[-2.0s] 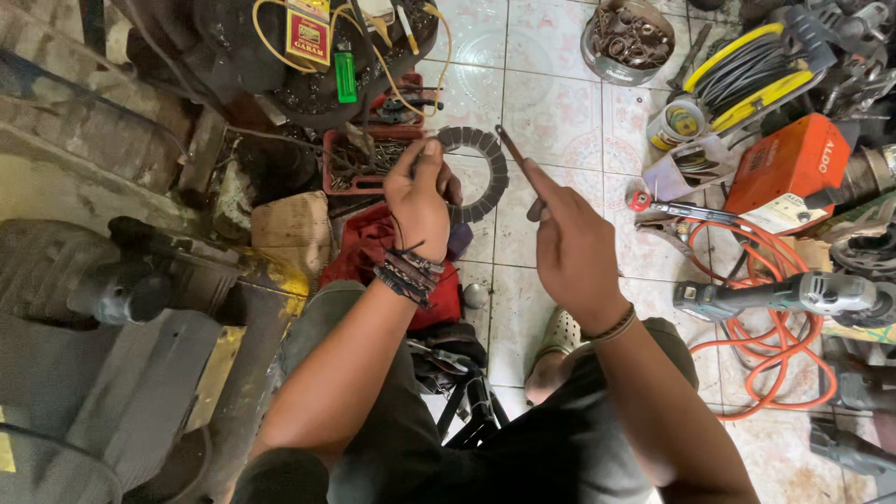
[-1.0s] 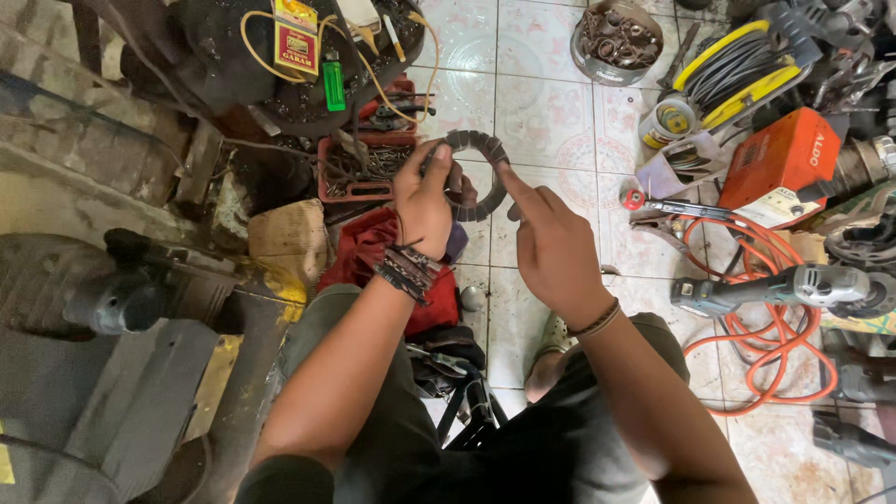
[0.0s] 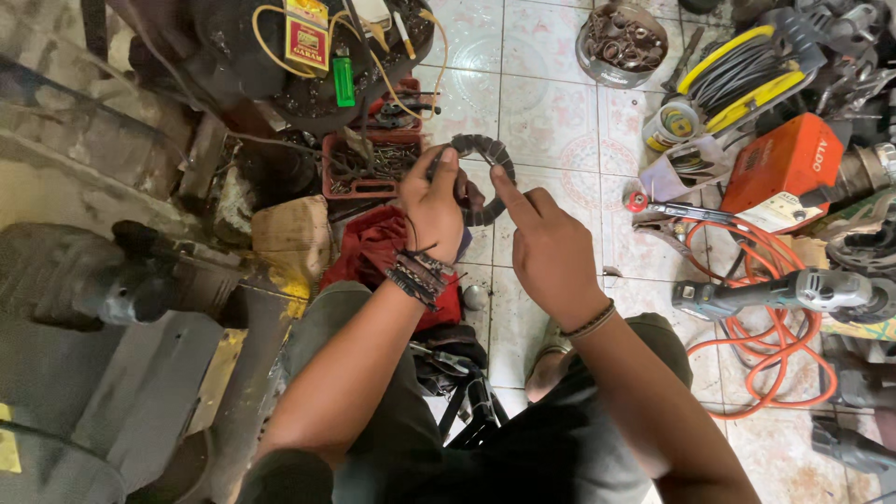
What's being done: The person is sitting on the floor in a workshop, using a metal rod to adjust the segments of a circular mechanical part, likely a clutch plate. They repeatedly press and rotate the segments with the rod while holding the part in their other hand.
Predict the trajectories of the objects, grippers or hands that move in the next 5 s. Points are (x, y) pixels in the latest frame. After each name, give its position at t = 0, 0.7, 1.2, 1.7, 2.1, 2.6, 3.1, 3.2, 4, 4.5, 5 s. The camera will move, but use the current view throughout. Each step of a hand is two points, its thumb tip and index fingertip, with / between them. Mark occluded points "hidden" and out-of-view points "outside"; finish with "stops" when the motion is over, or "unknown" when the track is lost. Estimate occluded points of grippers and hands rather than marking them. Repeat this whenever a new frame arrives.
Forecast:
dark segmented clutch plate ring: (472, 179) (483, 184) (493, 187) (471, 178) (472, 178) (467, 183) (461, 180) (458, 173) (490, 177) (468, 175) (467, 176)
thin metal hacksaw blade: (490, 162) (548, 175) (532, 180) (493, 165) (490, 166) (479, 167) (483, 169) (503, 163) (542, 180) (497, 161) (489, 164)
left hand: (448, 154)/(461, 152) (457, 156)/(469, 155) (482, 163)/(501, 157) (444, 150)/(458, 152) (446, 150)/(459, 153) (437, 157)/(454, 159) (434, 154)/(451, 157) (425, 148)/(436, 144) (490, 163)/(506, 152) (445, 150)/(455, 147) (444, 151)/(455, 148)
right hand: (529, 220)/(493, 171) (562, 201)/(553, 145) (549, 202)/(528, 151) (534, 221)/(500, 171) (530, 222)/(494, 172) (523, 224)/(483, 175) (530, 224)/(492, 176) (543, 220)/(513, 172) (554, 201)/(539, 149) (536, 216)/(503, 169) (530, 219)/(494, 171)

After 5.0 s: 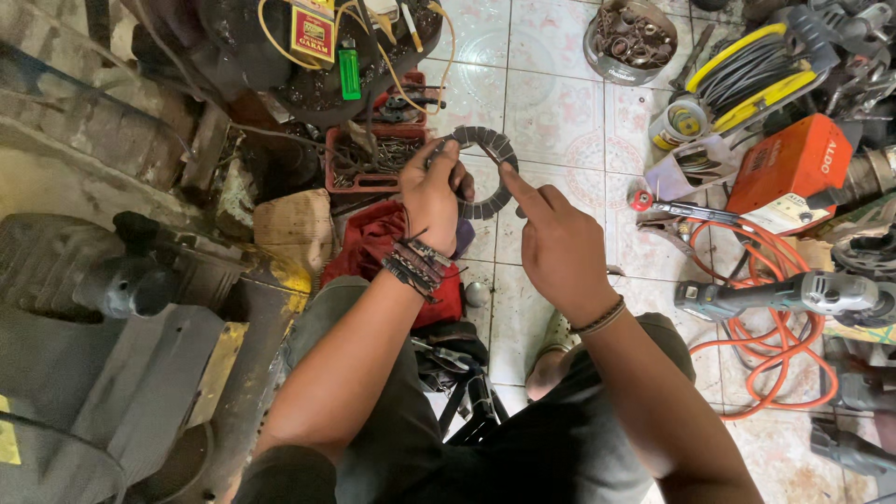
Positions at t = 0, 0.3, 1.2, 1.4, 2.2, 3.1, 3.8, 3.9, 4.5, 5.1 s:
dark segmented clutch plate ring: (473, 172) (482, 178) (474, 178) (466, 172) (497, 182) (484, 179) (484, 182) (477, 176) (502, 184) (474, 175)
thin metal hacksaw blade: (497, 161) (497, 160) (489, 160) (491, 164) (545, 182) (499, 157) (523, 176) (565, 181) (542, 184) (505, 163)
left hand: (450, 146)/(461, 144) (453, 149)/(463, 147) (447, 155)/(461, 154) (439, 149)/(451, 143) (488, 160)/(503, 154) (462, 151)/(469, 147) (462, 156)/(473, 153) (458, 148)/(468, 144) (503, 165)/(519, 161) (452, 146)/(464, 147)
right hand: (537, 218)/(502, 168) (532, 217)/(497, 167) (527, 217)/(491, 168) (539, 222)/(503, 176) (558, 200)/(539, 152) (539, 215)/(505, 164) (545, 208)/(518, 151) (569, 200)/(566, 140) (554, 205)/(540, 151) (540, 220)/(508, 169)

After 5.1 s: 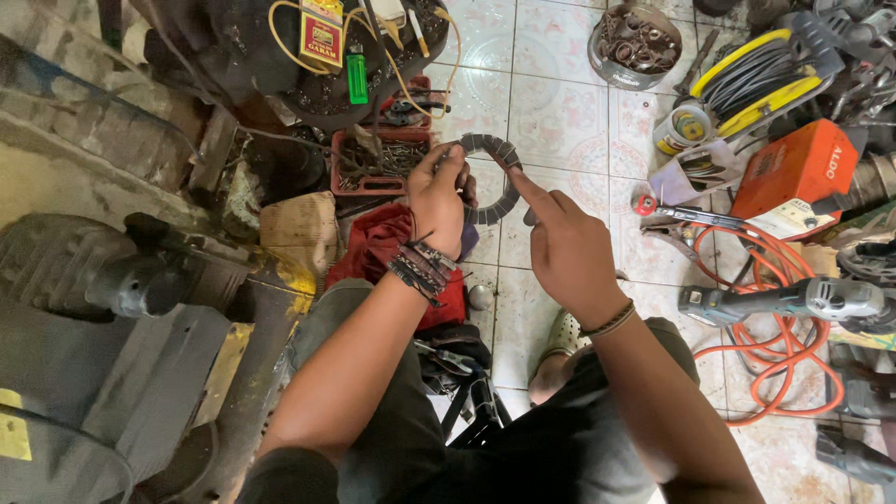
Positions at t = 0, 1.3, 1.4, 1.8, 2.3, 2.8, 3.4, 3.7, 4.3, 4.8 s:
dark segmented clutch plate ring: (479, 178) (485, 185) (482, 186) (484, 202) (485, 242) (528, 166) (518, 181) (517, 185) (533, 175) (512, 152)
thin metal hacksaw blade: (510, 167) (501, 161) (502, 164) (581, 208) (539, 230) (570, 222) (598, 202) (587, 212) stops
left hand: (457, 150)/(469, 150) (461, 157)/(476, 162) (461, 158)/(473, 160) (480, 162)/(495, 167) (497, 207)/(508, 213) (541, 199)/(538, 197) (517, 213)/(521, 209) (514, 211)/(519, 207) (541, 197)/(556, 206) (510, 177)/(534, 190)
right hand: (544, 223)/(513, 172) (537, 218)/(505, 166) (538, 223)/(503, 171) (578, 194)/(589, 136) (525, 223)/(522, 167) (576, 188)/(610, 146) (578, 190)/(603, 142) (566, 192)/(568, 158) (582, 186)/(596, 154) (628, 183)/(590, 150)

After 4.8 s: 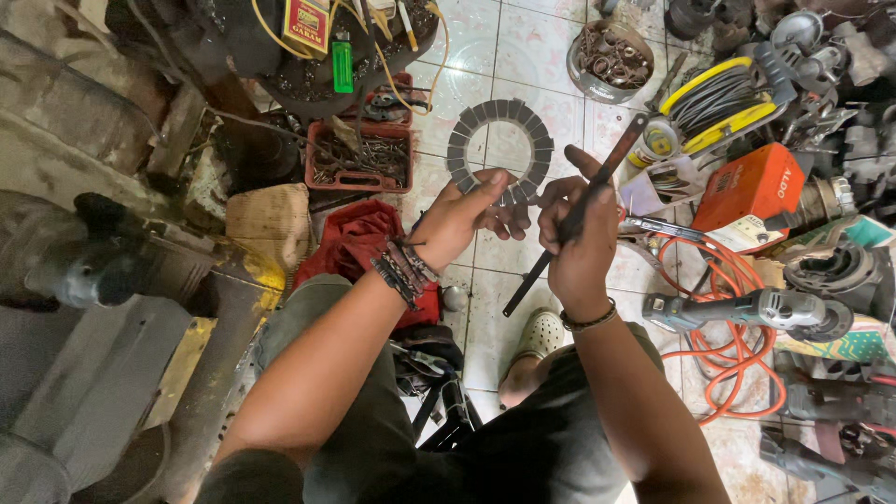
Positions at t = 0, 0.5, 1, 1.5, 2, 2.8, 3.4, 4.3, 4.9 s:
dark segmented clutch plate ring: (500, 153) (508, 166) (500, 163) (496, 162) (493, 161) (493, 162) (483, 142) (458, 127) (459, 135)
thin metal hacksaw blade: (575, 214) (564, 213) (556, 214) (548, 217) (547, 216) (546, 216) (554, 218) (537, 195) (531, 195)
left hand: (497, 177)/(519, 191) (507, 182)/(526, 199) (477, 156)/(505, 192) (465, 148)/(501, 201) (463, 146)/(498, 200) (467, 148)/(501, 199) (487, 167)/(507, 175) (465, 151)/(488, 152) (471, 158)/(485, 156)
right hand: (612, 189)/(575, 155) (553, 191)/(533, 192) (543, 190)/(524, 194) (537, 193)/(521, 203) (535, 190)/(516, 197) (535, 190)/(518, 203) (578, 185)/(543, 163) (541, 192)/(526, 160) (537, 197)/(523, 162)

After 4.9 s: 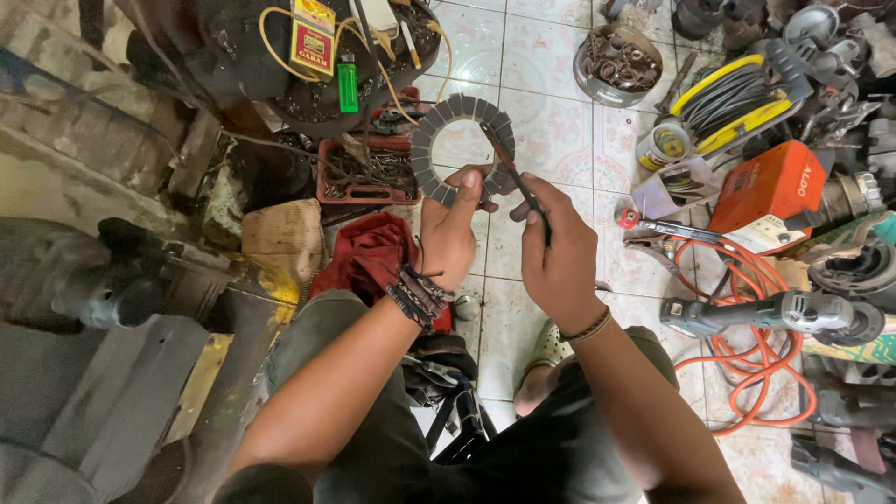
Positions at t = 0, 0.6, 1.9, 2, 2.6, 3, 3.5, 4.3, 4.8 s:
thin metal hacksaw blade: (535, 207) (529, 202) (514, 179) (510, 177) (511, 177) (508, 177) stops
left hand: (474, 173)/(489, 169) (467, 175)/(479, 169) (466, 186)/(481, 179) (471, 185)/(487, 178) (474, 176)/(484, 171) (469, 181)/(480, 180) (469, 187)/(474, 179) (458, 188)/(467, 185) (469, 188)/(477, 184)

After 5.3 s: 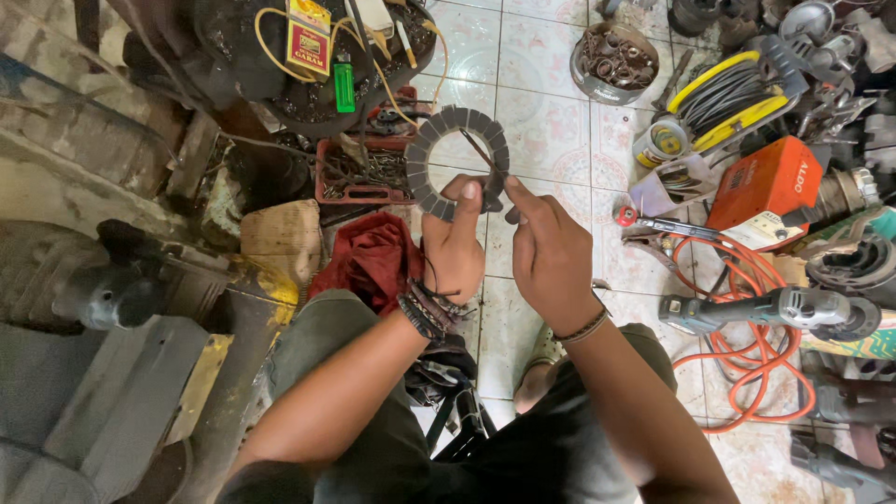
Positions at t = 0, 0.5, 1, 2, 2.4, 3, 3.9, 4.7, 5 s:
dark segmented clutch plate ring: (458, 162) (442, 156) (447, 158) (433, 157) (411, 142) (422, 143) (447, 166) (421, 155) (439, 163)
thin metal hacksaw blade: (503, 175) (498, 179) (497, 178) (496, 184) (513, 183) (499, 185) (489, 180) (488, 185) (480, 182)
left hand: (470, 187)/(482, 185) (462, 188)/(478, 189) (460, 186)/(472, 192) (448, 202)/(446, 188) (426, 183)/(430, 178) (439, 173)/(417, 148) (463, 189)/(473, 196) (440, 165)/(438, 167) (454, 197)/(460, 203)
right hand: (530, 215)/(509, 182) (531, 218)/(506, 186) (528, 216)/(503, 184) (530, 221)/(505, 189) (541, 222)/(520, 188) (533, 221)/(507, 192) (524, 218)/(498, 189) (524, 224)/(496, 192) (516, 223)/(488, 190)

